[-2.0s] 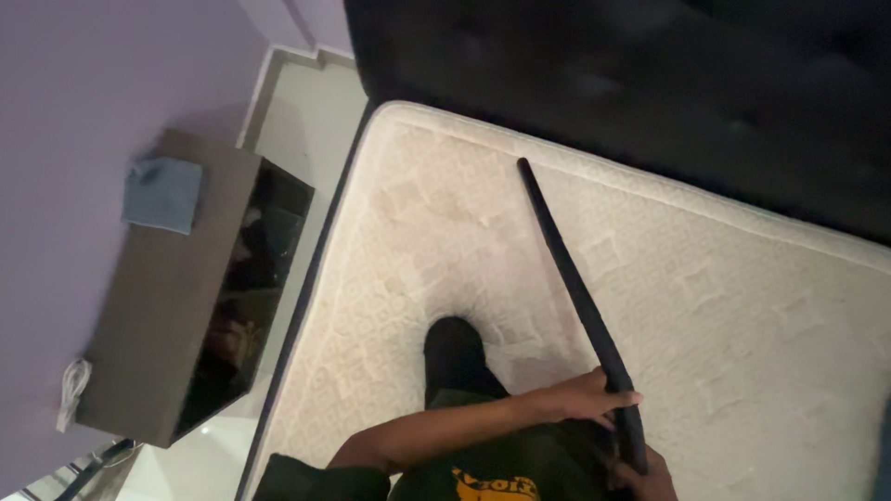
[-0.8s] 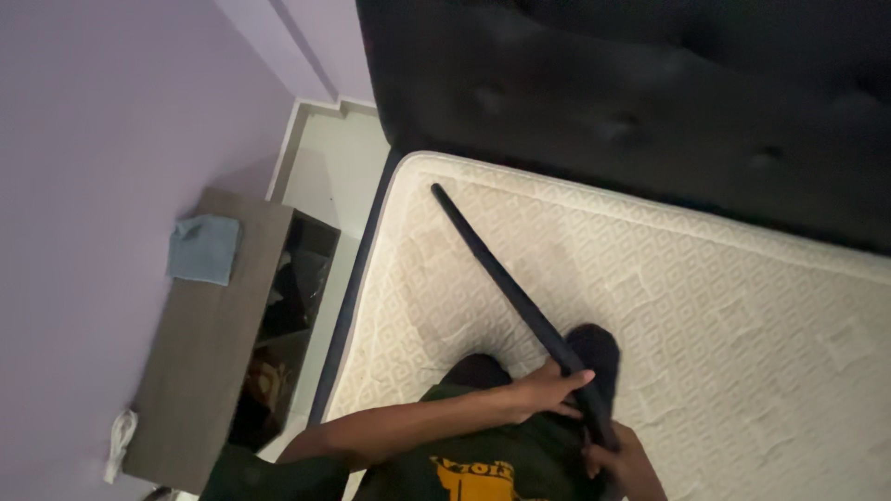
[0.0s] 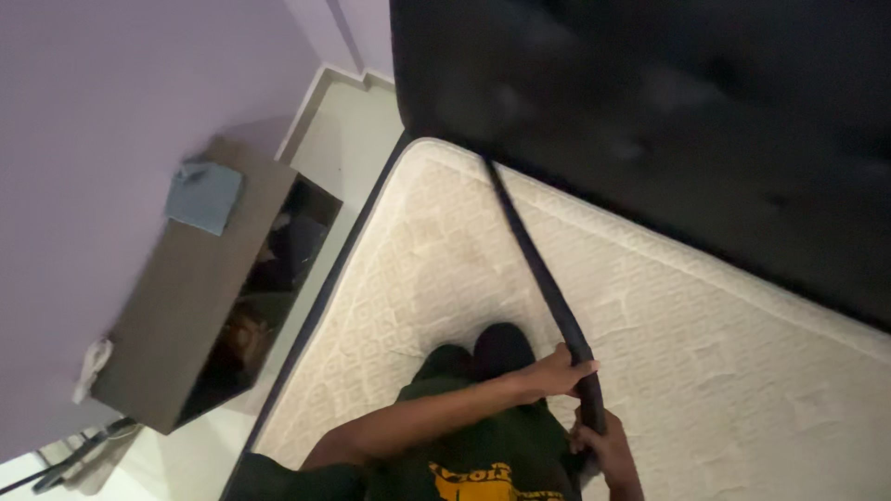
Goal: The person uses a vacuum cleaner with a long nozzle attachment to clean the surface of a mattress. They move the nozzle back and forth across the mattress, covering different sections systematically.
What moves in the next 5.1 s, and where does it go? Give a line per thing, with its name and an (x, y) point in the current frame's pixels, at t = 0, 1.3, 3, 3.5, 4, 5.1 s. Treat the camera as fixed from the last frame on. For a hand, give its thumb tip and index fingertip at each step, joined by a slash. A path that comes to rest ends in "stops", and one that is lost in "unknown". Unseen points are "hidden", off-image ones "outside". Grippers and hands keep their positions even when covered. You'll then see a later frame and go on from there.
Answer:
black vacuum nozzle wand with hose: (551, 295) (540, 277) (646, 258) (652, 292) (644, 308) (689, 330)
left hand: (596, 363)/(580, 359) (600, 345)/(552, 321) (635, 384)/(619, 350) (641, 373)/(631, 351) (645, 367)/(629, 351) (681, 374)/(654, 362)

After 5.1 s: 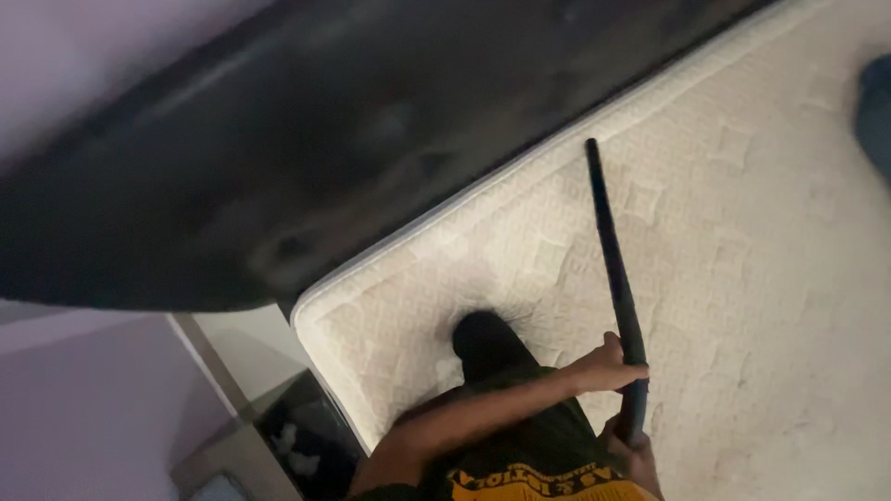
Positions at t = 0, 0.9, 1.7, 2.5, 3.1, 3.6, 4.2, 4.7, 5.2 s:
black vacuum nozzle wand with hose: (620, 288) (665, 311) (671, 313) (668, 313) (667, 294) (620, 317) (603, 367) (572, 376) (574, 397)
left hand: (647, 369)/(615, 349) (654, 374)/(646, 346) (639, 393)/(636, 373) (639, 405)/(633, 393) (643, 388)/(635, 373) (618, 402)/(605, 371) (598, 443)/(589, 410) (577, 458)/(567, 419) (572, 456)/(559, 418)
right hand: (604, 436)/(605, 431) (598, 409)/(598, 409) (601, 409)/(599, 411) (597, 415)/(591, 421) (598, 401)/(593, 407) (589, 408)/(580, 405) (582, 435)/(571, 432) (555, 464)/(550, 467) (546, 479)/(545, 482)

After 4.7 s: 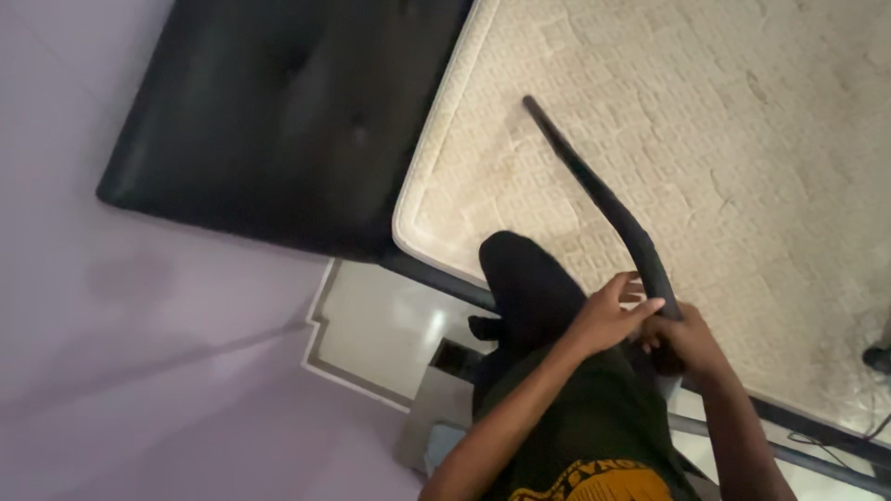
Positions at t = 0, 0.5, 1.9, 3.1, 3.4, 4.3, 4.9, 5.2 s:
black vacuum nozzle wand with hose: (624, 225) (635, 244) (653, 292) (732, 321) (817, 316) (848, 335) (803, 355) (769, 343)
left hand: (661, 301)/(641, 271) (654, 301)/(632, 274) (704, 352)/(677, 333) (788, 387)/(752, 386) (833, 378)/(804, 375) outside/(890, 402) (886, 419)/(853, 411) (837, 414)/(808, 404)
right hand: (650, 321)/(647, 327) (645, 339)/(646, 342) (669, 424)/(669, 423) (749, 456)/(741, 449) (761, 437)/(760, 437) (885, 484)/(886, 489) (866, 494)/(861, 489) (800, 472)/(795, 468)

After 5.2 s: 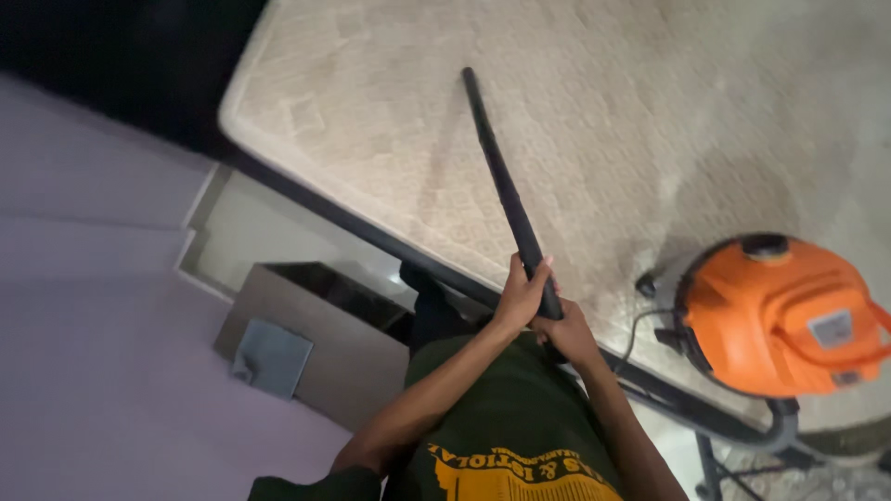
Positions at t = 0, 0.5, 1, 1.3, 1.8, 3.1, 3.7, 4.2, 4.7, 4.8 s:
black vacuum nozzle wand with hose: (512, 210) (437, 221) (353, 239) (321, 218) (307, 192) (373, 276) (329, 205) (318, 213) (401, 295) (418, 320)
left hand: (551, 260)/(539, 261) (474, 275)/(465, 270) (406, 279)/(388, 278) (379, 256)/(373, 256) (371, 221)/(364, 223) (430, 297)/(417, 291) (384, 219)/(375, 221) (373, 221)/(365, 224) (437, 293)/(418, 292) (450, 315)/(425, 313)
right hand: (536, 323)/(535, 323) (464, 331)/(467, 330) (415, 338)/(415, 336) (398, 312)/(399, 313) (391, 286)/(394, 288) (446, 360)/(449, 359) (408, 285)/(413, 286) (396, 289)/(400, 289) (454, 366)/(458, 367) (470, 385)/(474, 387)

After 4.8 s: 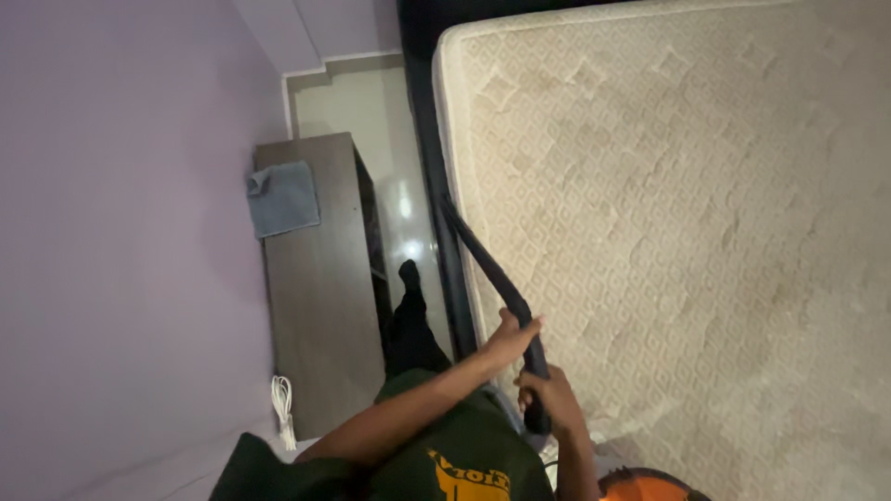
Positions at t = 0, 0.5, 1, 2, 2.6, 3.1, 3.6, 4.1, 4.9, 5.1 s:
black vacuum nozzle wand with hose: (514, 302) (537, 288) (576, 344) (579, 293) (656, 418) (679, 467) (615, 439) (583, 403) (657, 344) (659, 337)
left hand: (541, 317)/(505, 310) (567, 322)/(547, 319) (622, 398)/(592, 385) (619, 343)/(593, 336) (726, 497)/(683, 475) outside outside/(639, 491) (622, 471)/(595, 445) (658, 398)/(644, 388) (658, 384)/(644, 377)
right hand: (522, 376)/(522, 381) (534, 381)/(537, 385) (592, 454)/(594, 455) (593, 398)/(596, 402) outside outside outside outside (609, 423)/(609, 431) (609, 397)/(606, 404)

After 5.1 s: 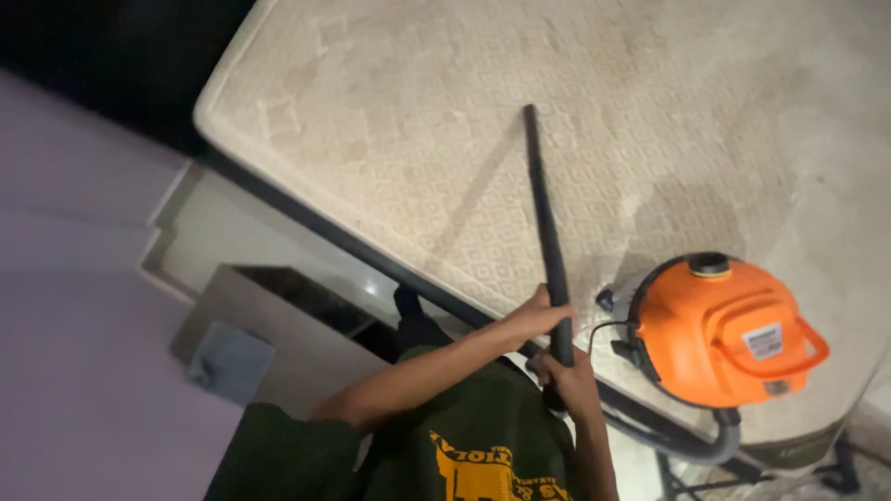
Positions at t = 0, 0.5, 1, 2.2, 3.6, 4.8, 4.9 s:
black vacuum nozzle wand with hose: (551, 255) (517, 201) (511, 182) (593, 175) (596, 147) (576, 130) (574, 133)
orange canister vacuum cleaner: (717, 331) (717, 331) (717, 331) (717, 331) (636, 319) (604, 311) (598, 312)
left hand: (574, 310)/(560, 297) (544, 247)/(521, 241) (537, 245)/(517, 235) (592, 218)/(580, 212) (591, 203)/(581, 196) (555, 190)/(547, 177) (550, 196)/(543, 186)
right hand: (541, 358)/(543, 363) (516, 290)/(518, 296) (507, 273)/(505, 277) (734, 251)/(747, 256) (742, 292)/(737, 295) (679, 292)/(681, 300) (670, 292)/(672, 299)

